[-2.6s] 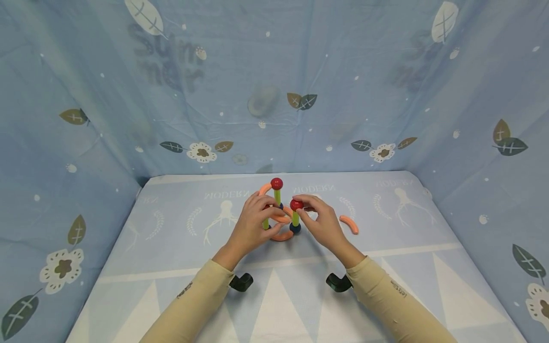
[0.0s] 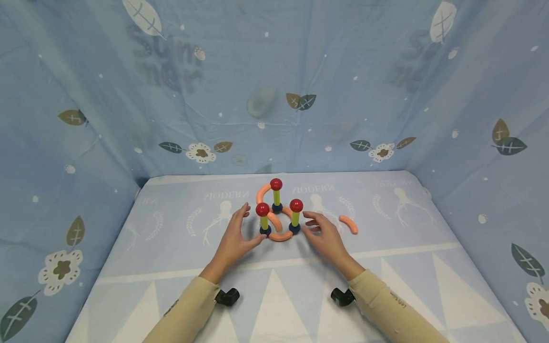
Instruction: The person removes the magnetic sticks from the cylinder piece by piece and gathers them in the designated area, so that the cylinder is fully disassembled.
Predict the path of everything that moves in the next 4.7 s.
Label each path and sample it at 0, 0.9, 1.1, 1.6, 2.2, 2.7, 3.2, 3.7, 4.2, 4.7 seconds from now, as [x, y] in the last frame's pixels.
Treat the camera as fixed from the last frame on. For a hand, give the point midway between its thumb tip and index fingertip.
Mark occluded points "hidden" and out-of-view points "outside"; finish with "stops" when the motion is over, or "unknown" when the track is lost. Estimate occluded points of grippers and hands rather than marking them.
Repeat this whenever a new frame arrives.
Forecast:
curved orange magnetic stick: [274, 221] [275, 221] [277, 222] [288, 221] stops
curved orange magnetic stick: [261, 192] [260, 193] [260, 194] [262, 203] stops
left hand: [254, 220] [261, 231] [262, 233] [269, 239] [272, 238] [272, 238] [266, 236] [252, 214] [271, 214] [279, 217]
right hand: [300, 222] [294, 228] [295, 226] [297, 220] [297, 216] [297, 217] [300, 220] [297, 218] [290, 216] [283, 218]

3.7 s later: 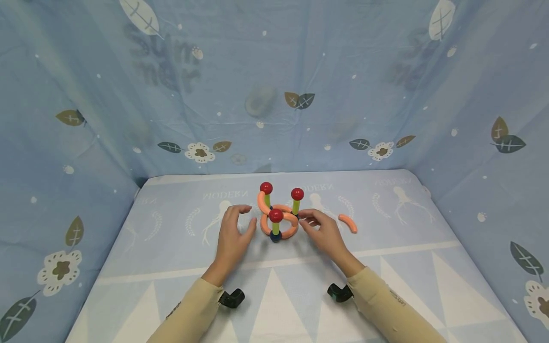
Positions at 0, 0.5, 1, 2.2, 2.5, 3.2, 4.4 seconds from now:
curved orange magnetic stick: [290, 217] [289, 216] [289, 217] [297, 219] [316, 221] [363, 219] [367, 218]
left hand: [251, 214] [270, 213] [278, 217] stops
right hand: [296, 218] [289, 215] [282, 218] [290, 218] [309, 220] [358, 212] [362, 213]

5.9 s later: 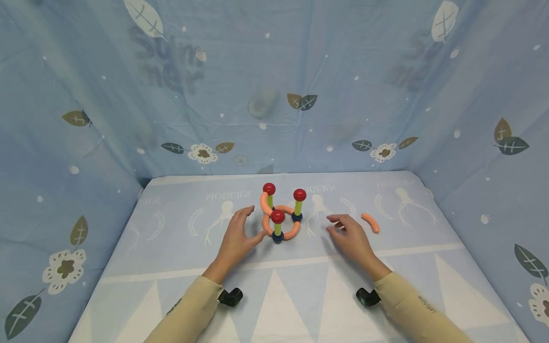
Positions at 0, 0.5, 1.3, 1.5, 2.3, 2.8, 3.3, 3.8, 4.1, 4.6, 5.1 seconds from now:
curved orange magnetic stick: [264, 204] [264, 204] [264, 204] [264, 204] [268, 209] [268, 210] [267, 209] [269, 211] [270, 211] [275, 212] [279, 213]
left hand: [258, 219] [262, 226] [267, 224] [269, 223] [269, 224] [258, 214] [263, 213] [262, 214] [262, 215] [261, 219] [261, 224]
right hand: [326, 224] [308, 229] [294, 228] [293, 227] [293, 222] [289, 232] [282, 238] [284, 236] [284, 235] [288, 232] [292, 228]

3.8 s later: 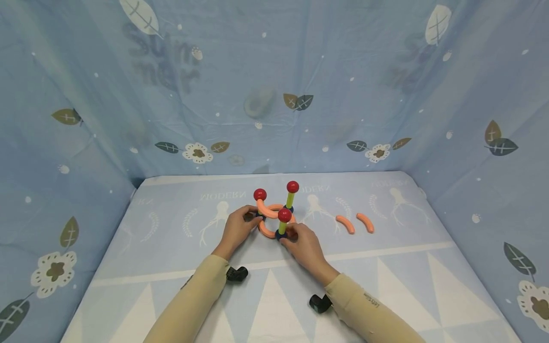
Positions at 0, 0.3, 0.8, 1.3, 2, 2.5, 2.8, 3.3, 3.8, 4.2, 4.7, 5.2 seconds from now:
curved orange magnetic stick: [265, 211] [267, 211] [271, 212] [275, 213] stops
left hand: [258, 214] [258, 215] [257, 219] [257, 225] [258, 227] [256, 222] [253, 216] [264, 210] [278, 214] stops
right hand: [280, 236] [280, 235] [284, 232] [288, 228] [289, 226] [291, 225] [296, 221] [297, 208] [291, 205] [288, 205] stops

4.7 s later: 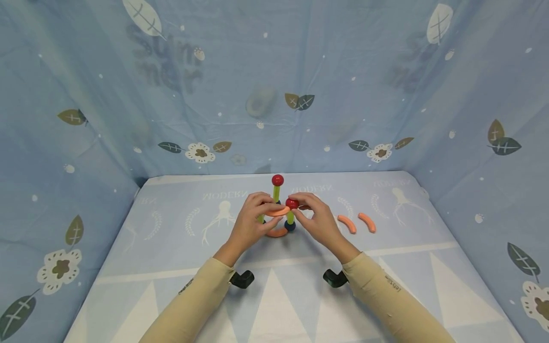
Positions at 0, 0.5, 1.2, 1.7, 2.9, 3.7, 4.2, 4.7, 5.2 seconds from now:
curved orange magnetic stick: [278, 212] [277, 212] [270, 217] [262, 218] [262, 217] [262, 217] [259, 218] [256, 219] [249, 219]
left hand: [281, 213] [278, 214] [276, 219] [275, 217] [275, 207] [263, 205] [257, 208] [252, 209] [246, 210]
right hand: [288, 205] [288, 204] [288, 201] [288, 201] [291, 202] [300, 208] [300, 220] [290, 223] [275, 222]

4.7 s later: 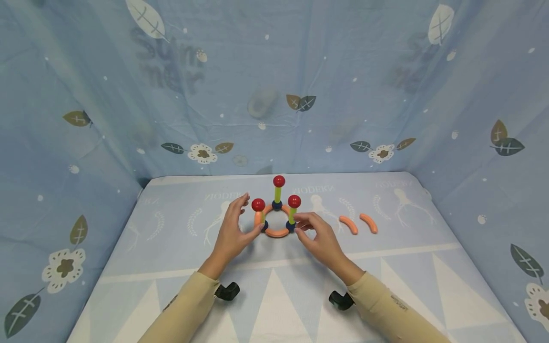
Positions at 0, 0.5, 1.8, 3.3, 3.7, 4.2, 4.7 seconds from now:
curved orange magnetic stick: [257, 219] [251, 219] [244, 214] [243, 213] [238, 215] [225, 227] [219, 229]
left hand: [253, 210] [248, 210] [245, 211] [243, 210] [238, 211] [225, 221] [217, 222]
right hand: [292, 224] [276, 222] [254, 206] stops

